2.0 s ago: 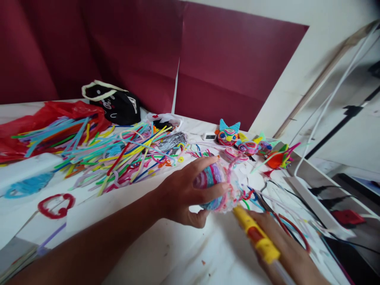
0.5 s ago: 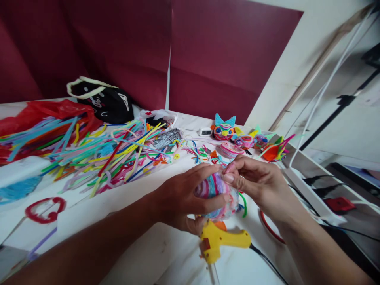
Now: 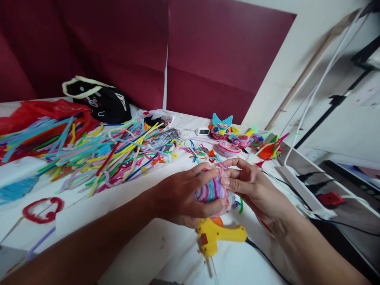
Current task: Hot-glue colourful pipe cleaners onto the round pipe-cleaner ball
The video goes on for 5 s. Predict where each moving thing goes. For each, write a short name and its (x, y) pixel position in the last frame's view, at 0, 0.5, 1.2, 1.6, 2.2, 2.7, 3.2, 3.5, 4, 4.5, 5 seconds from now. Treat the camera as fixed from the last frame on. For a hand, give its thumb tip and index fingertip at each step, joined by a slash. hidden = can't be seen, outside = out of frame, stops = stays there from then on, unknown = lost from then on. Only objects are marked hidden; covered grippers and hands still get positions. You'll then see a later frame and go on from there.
round striped pipe-cleaner ball: (213, 190) (215, 193) (221, 175) (219, 171) (216, 170) (216, 170) (216, 170) (216, 170) (214, 170) (214, 170) (210, 174)
left hand: (206, 212)/(222, 206) (203, 210)/(222, 201) (205, 184)/(201, 164) (200, 173)/(196, 174) (194, 173)/(197, 173) (192, 172)/(196, 172) (194, 174)/(196, 173) (201, 178)/(197, 174) (206, 178)/(194, 171) (201, 177)/(199, 168) (208, 184)/(199, 167)
right hand: (222, 185)/(225, 166) (230, 185)/(231, 167) (239, 172)/(236, 160) (237, 172)/(239, 163) (232, 174)/(235, 170) (232, 174)/(234, 168) (234, 174)/(236, 170) (232, 174)/(234, 168) (229, 175)/(231, 168) (226, 176)/(230, 176) (215, 184)/(219, 178)

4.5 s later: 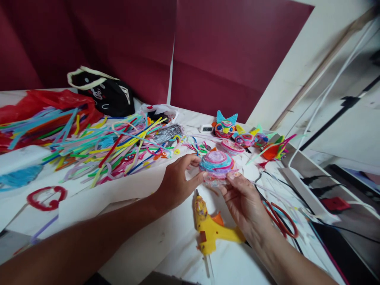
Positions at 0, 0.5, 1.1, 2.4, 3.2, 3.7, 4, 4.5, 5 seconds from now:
left hand: (204, 174)/(201, 164) (210, 182)/(201, 164) (209, 182)/(200, 160) (208, 184)/(208, 158) stops
right hand: (229, 174)/(233, 174) (218, 181)/(222, 176) (221, 179)/(223, 164) (229, 182)/(229, 170) (228, 186)/(230, 169) (225, 180)/(224, 176) (225, 181)/(223, 175) (221, 182)/(220, 175) (220, 182)/(221, 179)

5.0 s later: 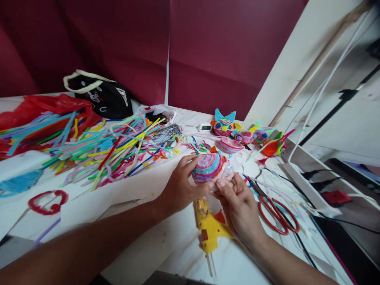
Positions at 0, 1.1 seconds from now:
right hand: (219, 179)/(220, 177) (218, 179)/(216, 165)

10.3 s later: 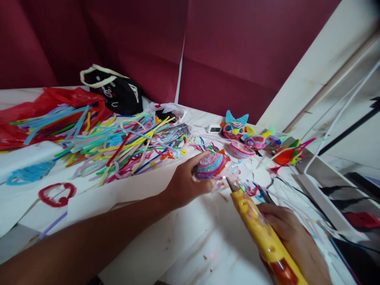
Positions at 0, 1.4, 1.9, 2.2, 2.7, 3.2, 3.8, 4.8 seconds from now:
round striped pipe-cleaner ball: (212, 167) (209, 163) (211, 167) (216, 169) (225, 169) (230, 167) (232, 164) (228, 168)
left hand: (213, 181)/(211, 153) (208, 178)/(207, 143) (210, 181)/(208, 148) (218, 183)/(212, 150) (222, 185)/(217, 151) (216, 176)/(210, 166) (215, 174)/(212, 175) (211, 170)/(206, 159)

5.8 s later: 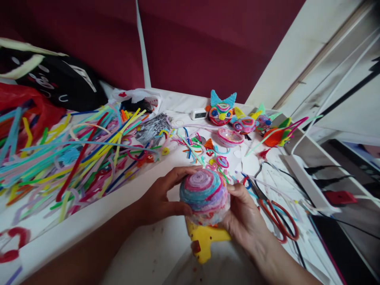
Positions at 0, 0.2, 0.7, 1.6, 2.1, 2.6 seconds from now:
round striped pipe-cleaner ball: (205, 196) (206, 198) (207, 197) (201, 194) (203, 189) (188, 175)
left hand: (192, 219)/(197, 174) (193, 221)/(201, 172) (193, 220)/(204, 179) (199, 202)/(200, 172) (202, 198)/(207, 164) (188, 172)/(192, 149)
right hand: (225, 188)/(217, 182) (225, 188)/(216, 181) (227, 188)/(220, 178) (218, 189)/(215, 186) (219, 178)/(217, 172) (218, 219)/(209, 214)

